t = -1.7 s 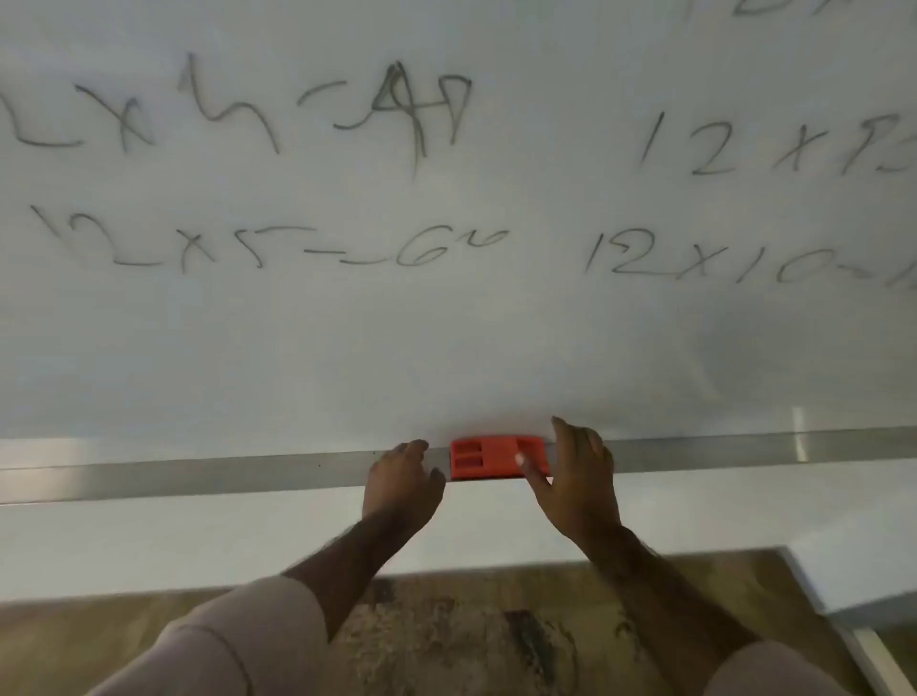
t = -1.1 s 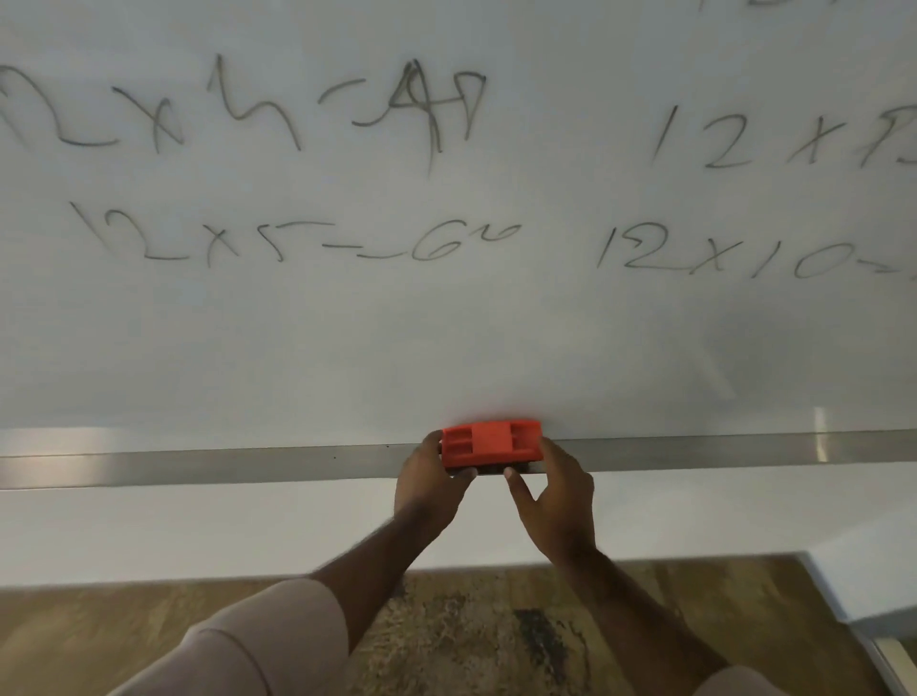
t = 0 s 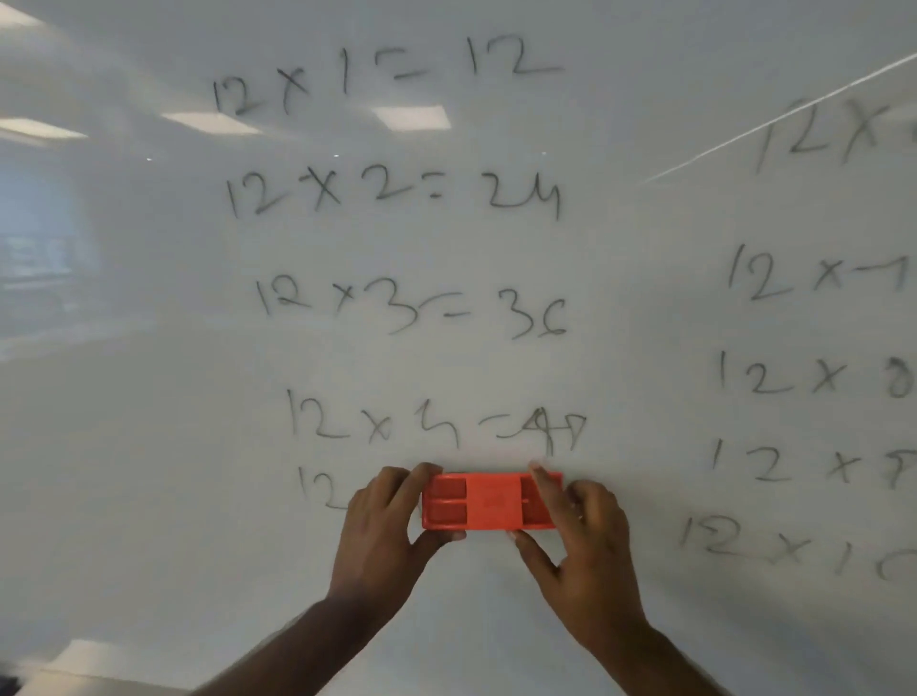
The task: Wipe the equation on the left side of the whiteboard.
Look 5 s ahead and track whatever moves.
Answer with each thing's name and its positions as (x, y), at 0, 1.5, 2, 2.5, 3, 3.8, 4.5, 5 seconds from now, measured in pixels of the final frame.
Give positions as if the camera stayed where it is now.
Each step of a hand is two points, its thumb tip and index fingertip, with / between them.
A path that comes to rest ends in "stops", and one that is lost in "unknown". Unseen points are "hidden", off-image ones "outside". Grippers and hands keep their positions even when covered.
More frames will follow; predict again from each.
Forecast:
red whiteboard eraser: (493, 501) (521, 17) (559, 33) (542, 67) (464, 105) (400, 30) (315, 111) (269, 71)
left hand: (459, 526)/(437, 469) (192, 131)/(167, 72) (213, 176)/(196, 116) (220, 180)/(196, 116) (219, 179)/(189, 115) (220, 184)/(186, 114) (211, 195)/(184, 130) (214, 198)/(179, 128)
right hand: (518, 526)/(538, 462) (536, 58)/outside (558, 66)/outside (550, 100)/(556, 11) (478, 115)/(471, 31) (400, 86)/outside (327, 140)/(311, 55) (286, 113)/(271, 22)

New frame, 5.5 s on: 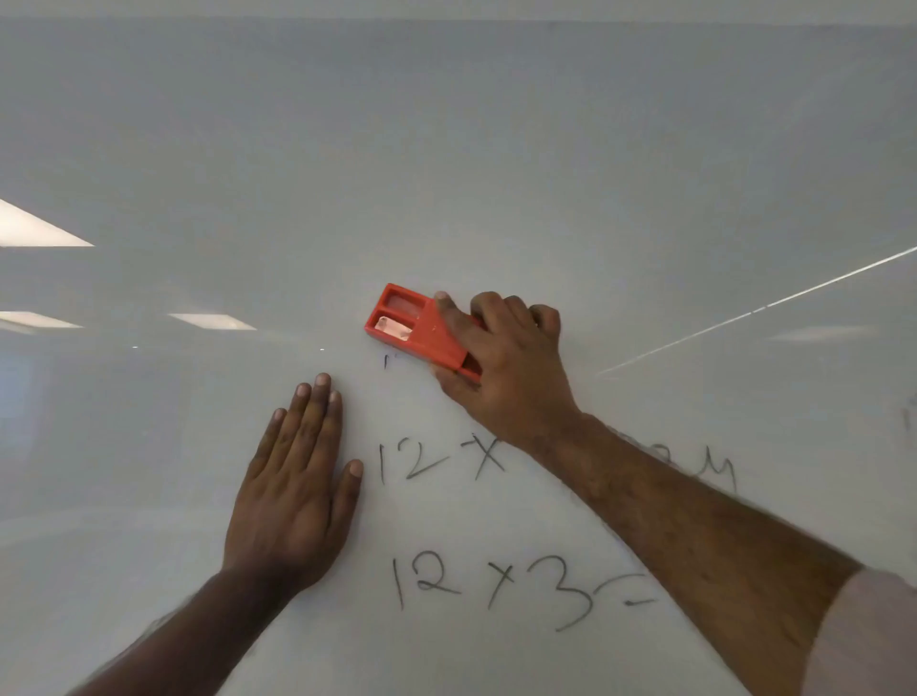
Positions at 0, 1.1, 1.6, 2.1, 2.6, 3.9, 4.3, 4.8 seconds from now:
red whiteboard eraser: (433, 332) (492, 429) (504, 485) (444, 512) (541, 473) (747, 517) (758, 593) (568, 646)
left hand: (349, 459)/(327, 389) (336, 457)/(325, 394) (337, 461)/(323, 398) (331, 460)/(321, 399) (333, 462)/(322, 399) (338, 480)/(322, 413) (340, 499)/(320, 432) (338, 516)/(319, 448)
right hand: (443, 362)/(451, 294) (505, 444)/(495, 375) (519, 495)/(499, 429) (476, 518)/(446, 453) (555, 497)/(545, 427) (767, 566)/(758, 487) (780, 603)/(759, 525) (589, 668)/(565, 591)

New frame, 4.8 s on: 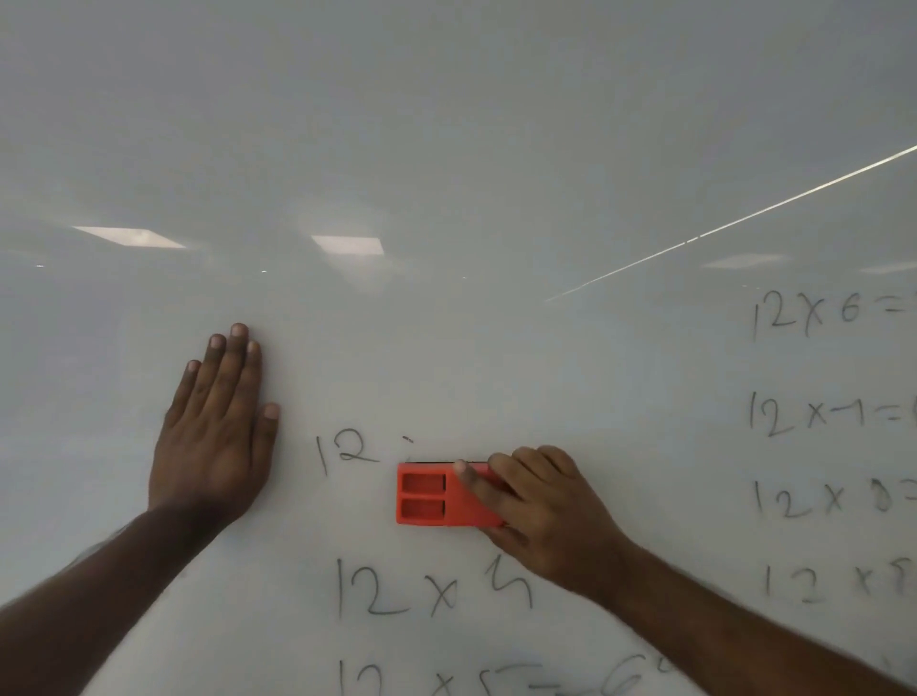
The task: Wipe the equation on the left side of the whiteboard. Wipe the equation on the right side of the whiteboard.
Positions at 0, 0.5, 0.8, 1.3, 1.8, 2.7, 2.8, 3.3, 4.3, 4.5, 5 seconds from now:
red whiteboard eraser: (466, 494) (368, 397) (395, 531) (370, 512) (401, 461) (397, 624) outside (484, 550) (660, 683) (660, 497) (712, 674)
left hand: (262, 402)/(239, 342) (258, 409)/(239, 351) (254, 418)/(237, 360) (253, 433)/(234, 375) (257, 468)/(239, 407) (297, 501)/(282, 431) (308, 501)/(296, 430) (373, 484)/(362, 413) (498, 466)/(478, 407) (516, 456)/(496, 398) (527, 446)/(514, 387)
right hand: (482, 509)/(464, 453) (380, 439)/(381, 373) (420, 520)/(386, 485) (399, 533)/(378, 483) (419, 478)/(412, 414) (426, 639)/(391, 610) outside (510, 593)/(489, 548) (673, 640)/(643, 623) (675, 511)/(670, 461) (723, 639)/(688, 644)

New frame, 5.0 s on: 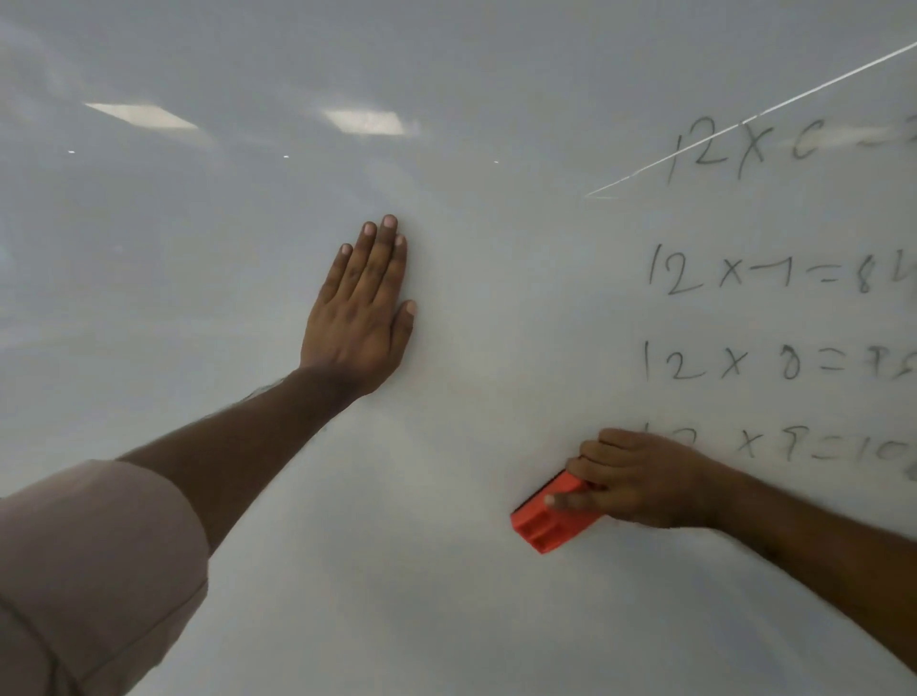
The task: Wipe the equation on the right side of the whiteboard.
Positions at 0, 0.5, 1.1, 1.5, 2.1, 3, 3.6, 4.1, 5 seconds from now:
red whiteboard eraser: (565, 505) (658, 172) (750, 95) outside outside (684, 251) (646, 348) (806, 323) (797, 334)
left hand: (403, 295)/(387, 232) (512, 163)/(499, 88) (586, 135)/(571, 60) (586, 139)/(567, 64) (582, 179)/(557, 107) (580, 200)/(564, 132) (563, 228)/(550, 165) (557, 235)/(545, 173) (564, 244)/(544, 181)
right hand: (587, 480)/(546, 480) (642, 201)/(690, 111) (731, 130)/(787, 44) (882, 125)/outside outside (659, 282)/(701, 221) (639, 379)/(652, 323) (791, 347)/(830, 293) (755, 352)/(811, 310)

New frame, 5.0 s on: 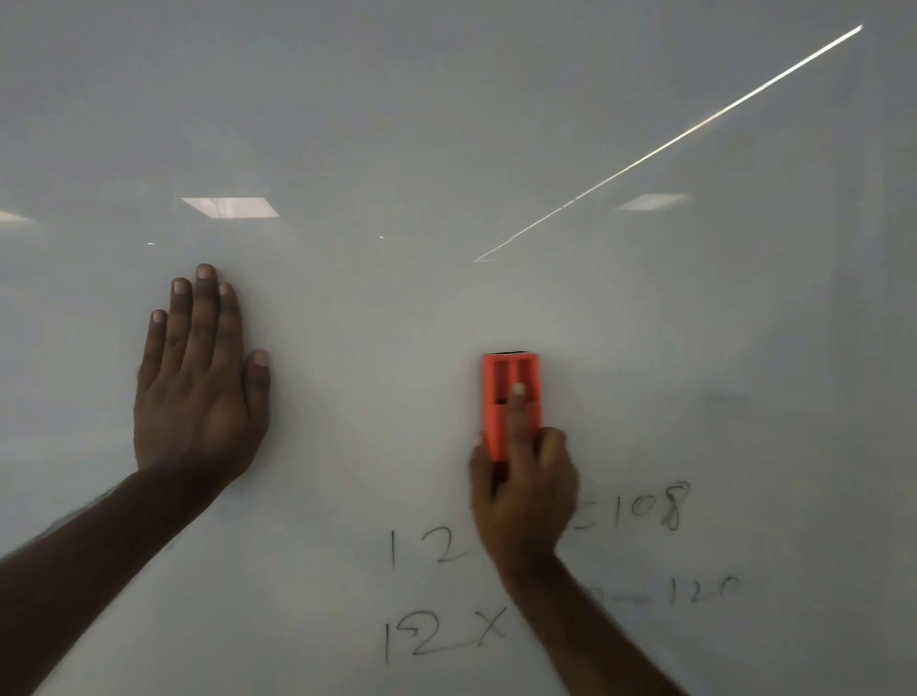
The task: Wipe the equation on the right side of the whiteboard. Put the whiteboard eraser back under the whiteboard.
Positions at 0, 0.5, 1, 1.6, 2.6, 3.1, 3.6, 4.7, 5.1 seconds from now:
red whiteboard eraser: (513, 412) (391, 533) (595, 466) (695, 495) (402, 637) (614, 586) (735, 586) outside outside
left hand: (248, 350)/(210, 286) (265, 394)/(228, 331) (263, 443)/(227, 381) (264, 452)/(229, 395) (279, 493)/(250, 436) (290, 519)/(262, 464) (295, 529)/(268, 474) (300, 533)/(275, 472) outside/(301, 661)
right hand: (480, 436)/(521, 386) (399, 573)/(397, 506) (583, 492)/(605, 443) (664, 494)/(720, 478) (402, 674)/(403, 610) (596, 608)/(631, 570) (712, 580)/(770, 583) outside outside

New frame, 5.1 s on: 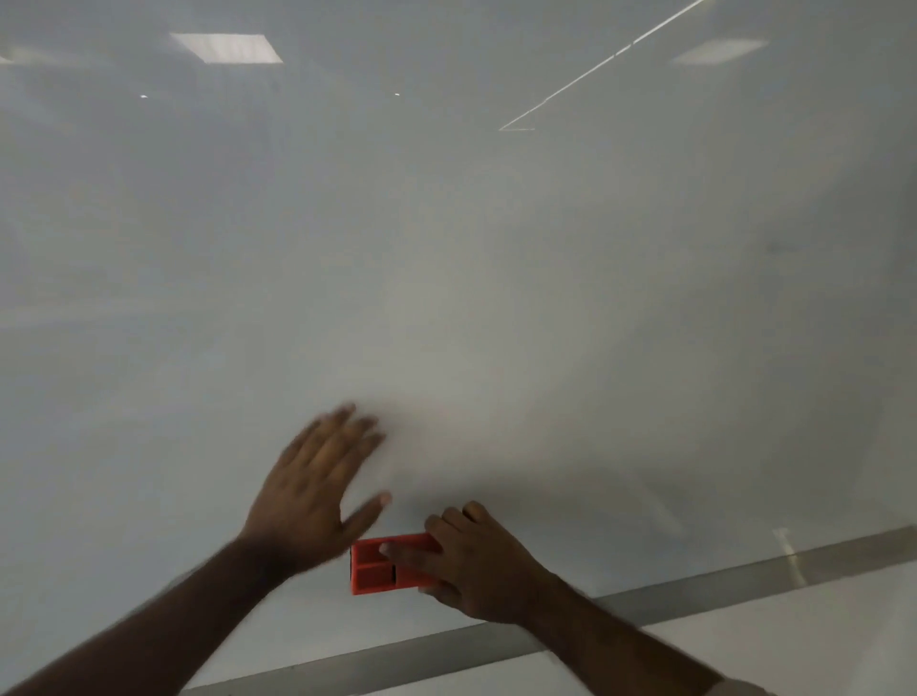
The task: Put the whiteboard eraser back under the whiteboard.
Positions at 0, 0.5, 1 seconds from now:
red whiteboard eraser: (408, 561) (342, 604) (331, 653)
left hand: (387, 508)/(376, 446) (311, 646)/(315, 585) outside/(296, 644)
right hand: (417, 584)/(389, 530) (368, 627)/(350, 568) (357, 691)/(353, 632)

